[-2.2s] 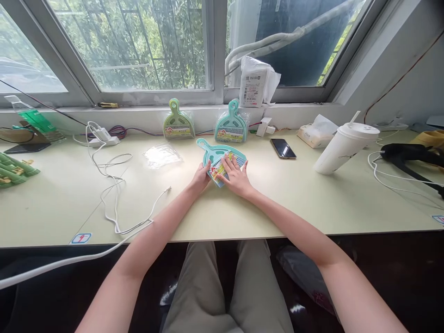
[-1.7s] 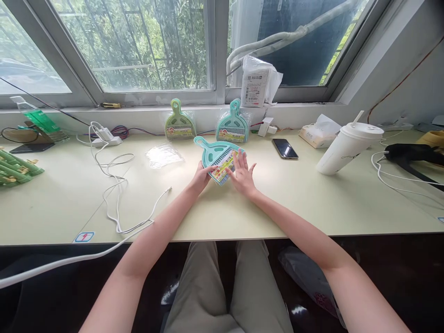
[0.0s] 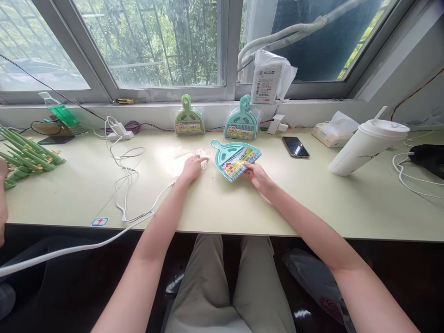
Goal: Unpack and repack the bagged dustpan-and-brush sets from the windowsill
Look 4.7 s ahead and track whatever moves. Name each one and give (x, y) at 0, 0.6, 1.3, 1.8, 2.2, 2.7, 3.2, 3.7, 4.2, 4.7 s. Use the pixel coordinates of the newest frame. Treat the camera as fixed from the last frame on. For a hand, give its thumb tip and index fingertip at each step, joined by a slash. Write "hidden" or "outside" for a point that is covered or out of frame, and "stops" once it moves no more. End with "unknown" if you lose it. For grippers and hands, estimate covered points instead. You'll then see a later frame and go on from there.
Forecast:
teal dustpan with nested brush: (234, 158) (232, 164) (234, 160) (232, 164) (232, 154) (237, 147) stops
colorful printed label card: (239, 164) (237, 168) (239, 164) (234, 167) (236, 160) (240, 156) (243, 155) (242, 157) (242, 160) (242, 162)
clear plastic bag: (186, 159) (186, 158) (197, 151) (214, 152) (216, 136) (225, 134) (231, 131) (235, 138) (237, 141) (239, 143)
left hand: (200, 164)/(206, 159) (199, 167)/(204, 168) (205, 158)/(214, 151) (217, 158)/(223, 149) (209, 146)/(214, 146) (227, 155)/(233, 155) (224, 149)/(234, 149) (233, 158)/(235, 152) (235, 162)/(234, 156) (235, 162)/(232, 154)
right hand: (244, 163)/(242, 160) (243, 166)/(240, 164) (243, 163)/(241, 162) (237, 165)/(235, 164) (241, 160)/(240, 159) (244, 156)/(245, 156) (247, 154)/(246, 153) (247, 154)/(247, 154) (251, 155)/(249, 156) (253, 155)/(251, 155)

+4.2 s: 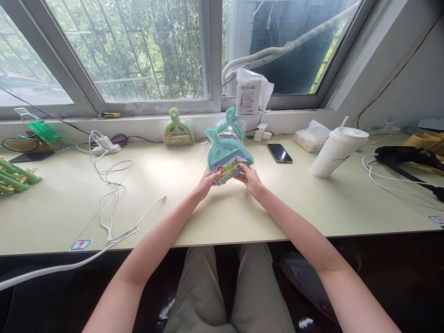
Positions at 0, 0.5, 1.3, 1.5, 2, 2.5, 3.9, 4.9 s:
teal dustpan with nested brush: (228, 158) (228, 158) (231, 157) (232, 153) (226, 159) (227, 156) (225, 156) (216, 161)
colorful printed label card: (231, 169) (231, 171) (233, 166) (234, 162) (230, 167) (232, 167) (228, 165) (218, 167)
clear plastic bag: (223, 153) (225, 154) (229, 157) (230, 153) (226, 159) (226, 156) (224, 157) (214, 161)
left hand: (224, 172)/(223, 166) (224, 172)/(221, 164) (229, 178)/(227, 169) (223, 172)/(225, 165) (220, 172)/(219, 165) (221, 173)/(219, 163) (217, 174)/(216, 160) (206, 173)/(209, 167)

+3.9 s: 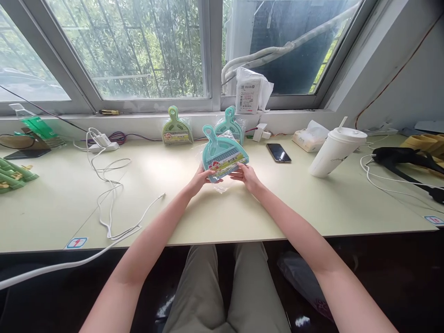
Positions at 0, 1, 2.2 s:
teal dustpan with nested brush: (223, 155) (215, 160) (223, 163)
colorful printed label card: (227, 164) (217, 166) (224, 172)
clear plastic bag: (223, 156) (213, 160) (223, 162)
left hand: (216, 173)/(214, 159) (205, 171)/(208, 166) (212, 170)/(215, 165)
right hand: (236, 164)/(233, 166) (237, 164)/(234, 166) (238, 164)/(242, 157)

